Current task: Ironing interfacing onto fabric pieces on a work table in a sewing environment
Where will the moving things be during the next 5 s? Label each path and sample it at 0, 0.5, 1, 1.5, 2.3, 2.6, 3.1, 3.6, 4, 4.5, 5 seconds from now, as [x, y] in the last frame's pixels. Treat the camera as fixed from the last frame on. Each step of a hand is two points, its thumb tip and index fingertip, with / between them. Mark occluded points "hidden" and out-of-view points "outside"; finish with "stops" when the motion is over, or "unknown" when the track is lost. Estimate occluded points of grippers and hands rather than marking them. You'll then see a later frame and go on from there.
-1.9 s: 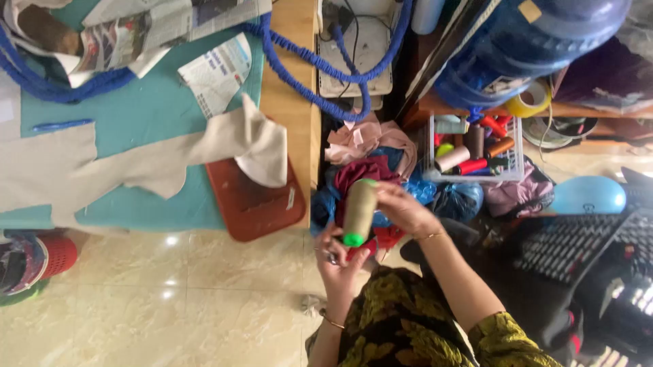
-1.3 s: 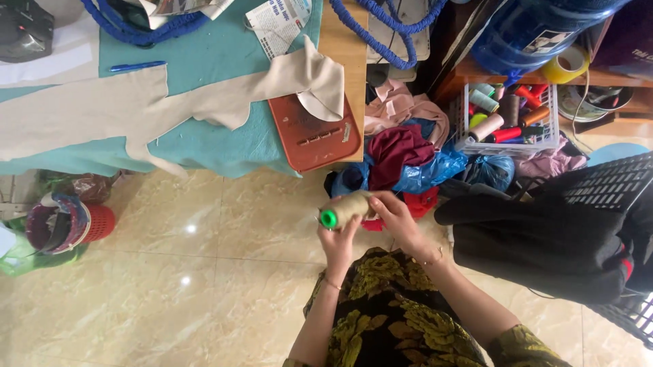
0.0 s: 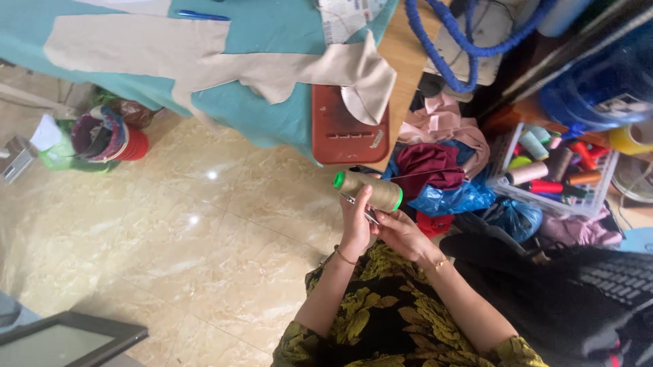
olive thread cone with green core: [368, 191] [357, 173] [367, 184] [368, 187] [202, 116] [234, 90] [240, 89] [237, 91] [237, 90] [146, 104] [9, 193]
metal thread snips: [363, 211] [442, 204] [488, 168] [435, 140] [320, 78] [307, 70] [326, 94] [242, 155] [250, 161] [182, 155] [33, 169]
left hand: [375, 174]/[360, 171] [355, 160]/[356, 151] [360, 178]/[368, 172] [371, 181]/[372, 171] [202, 104]/[202, 101] [246, 97]/[226, 91] [252, 97]/[226, 85] [248, 102]/[225, 93] [247, 103]/[225, 93] [159, 104]/[154, 103] [11, 179]/[18, 180]
right hand: [377, 214]/[370, 212] [434, 211]/[427, 207] [485, 169]/[494, 176] [458, 158]/[445, 147] [304, 94]/[310, 97] [302, 85]/[315, 75] [325, 87]/[329, 84] [252, 157]/[250, 149] [252, 162]/[251, 155] [179, 153]/[178, 156] [21, 172]/[34, 177]

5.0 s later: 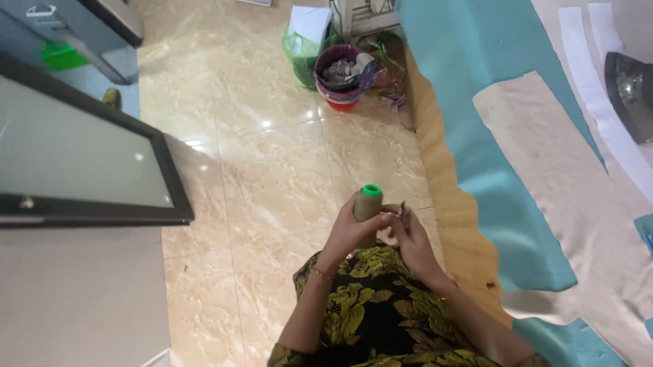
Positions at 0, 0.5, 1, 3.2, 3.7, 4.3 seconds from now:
olive thread cone with green core: [367, 212] [410, 140] [502, 28] [314, 95] [486, 67] [547, 74]
metal thread snips: [404, 214] outside outside [649, 112] [619, 158] [652, 160]
steam iron with red handle: [631, 94] outside outside outside [626, 125] [652, 133]
left hand: [394, 220]/[381, 204] [431, 142]/[419, 138] [497, 28]/[508, 46] [325, 103]/[307, 102] [485, 77]/[495, 62] [538, 74]/[549, 67]
right hand: [398, 211]/[386, 207] outside outside [649, 109]/outside [629, 161]/[637, 121] outside

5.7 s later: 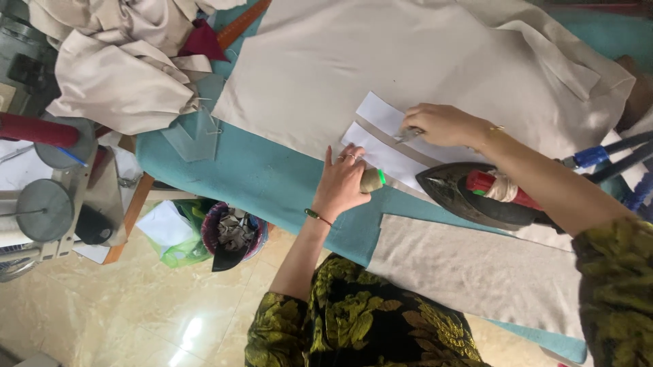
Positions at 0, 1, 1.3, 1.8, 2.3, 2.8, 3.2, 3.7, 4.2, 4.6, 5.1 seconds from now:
olive thread cone with green core: [370, 180] [373, 180] [371, 181] [354, 208] [247, 215] [237, 270] [283, 272] [183, 267] [11, 253] outside [34, 206]
metal thread snips: [407, 134] [369, 90] [369, 87] [435, 192] [366, 205] [335, 193] [323, 197] stops
left hand: [362, 193]/[361, 174] [361, 193]/[362, 174] [361, 189]/[358, 175] [368, 217]/[355, 204] [232, 207]/[253, 197] [216, 267]/[234, 249] [264, 262]/[283, 250] [151, 265]/[174, 235] [34, 249]/outside [6, 207]/outside [46, 207]/[15, 205]
right hand: [420, 130]/[404, 133] [373, 97]/[376, 88] [376, 89]/[377, 83] [455, 213]/[439, 189] [363, 209]/[363, 192] [338, 207]/[333, 190] [305, 243]/[287, 234] [287, 216]/[288, 224] [169, 206]/[172, 207] [90, 203]/[94, 201] [135, 200]/[139, 199]

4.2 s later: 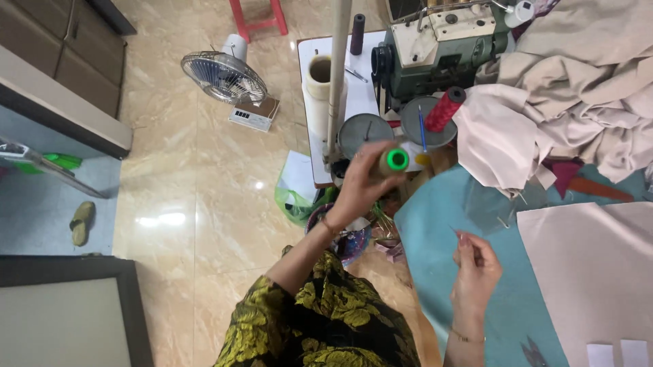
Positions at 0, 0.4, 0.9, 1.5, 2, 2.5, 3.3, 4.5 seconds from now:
olive thread cone with green core: [390, 163] [367, 115] stops
left hand: [405, 178]/[396, 145] [382, 120]/[365, 95] [377, 135]/[364, 113] [376, 148]/[346, 118] [386, 167]/[358, 133] [430, 221]/[431, 183] outside outside
right hand: [466, 238]/[460, 237] [429, 177]/[428, 177] [422, 193]/[418, 192] [416, 195]/[414, 194] [421, 200]/[419, 198] [421, 246]/[442, 233] outside outside

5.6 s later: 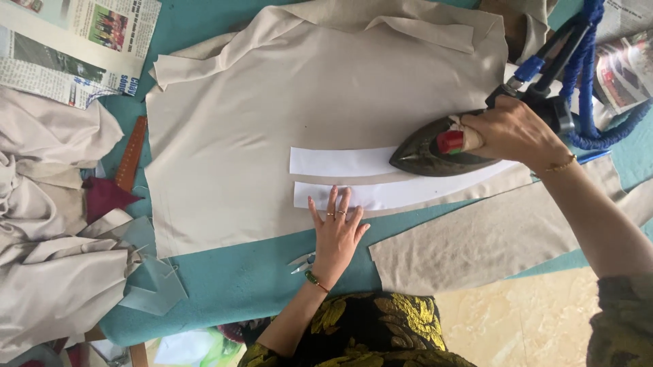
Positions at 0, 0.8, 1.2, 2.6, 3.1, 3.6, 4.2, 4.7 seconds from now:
steam iron with red handle: [459, 143] [452, 138] [453, 135] [456, 138] [487, 222] [500, 151] [496, 134] [497, 135]
left hand: [368, 224]/[359, 211] [381, 226]/[365, 208] [390, 245]/[384, 219] [384, 247]/[378, 218] [386, 246]/[375, 224] [383, 244]/[376, 219] [392, 243]/[386, 221] [391, 246]/[390, 214]
right hand: [455, 140]/[471, 133] [448, 131]/[470, 125] [455, 111]/[471, 124] [454, 120]/[477, 122] [494, 201]/[507, 212] [507, 126]/[528, 147] [508, 113]/[525, 128] [516, 107]/[528, 130]

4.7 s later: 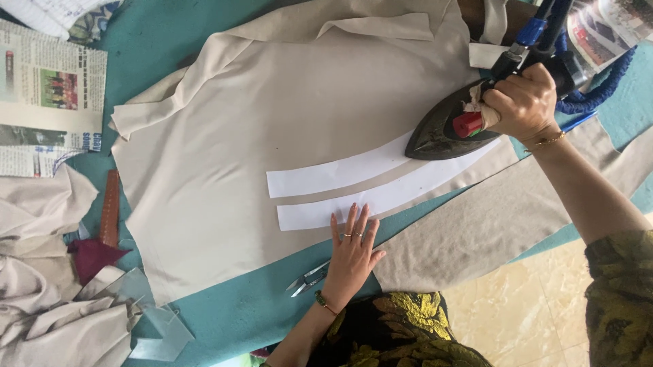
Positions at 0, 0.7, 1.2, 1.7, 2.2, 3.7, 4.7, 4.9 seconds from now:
left hand: [384, 252]/[376, 220] [365, 241]/[352, 219] [361, 240]/[350, 224] [357, 240]/[343, 214] [314, 222]/[292, 216] [274, 182]/[264, 178] [348, 201]/[331, 173] [349, 203]/[331, 174]
right hand: [483, 89]/[500, 110] [470, 91]/[502, 109] [488, 87]/[503, 107] [470, 97]/[500, 105] [469, 96]/[496, 99] [470, 96]/[502, 99] [472, 88]/[501, 107] [479, 112]/[496, 114]

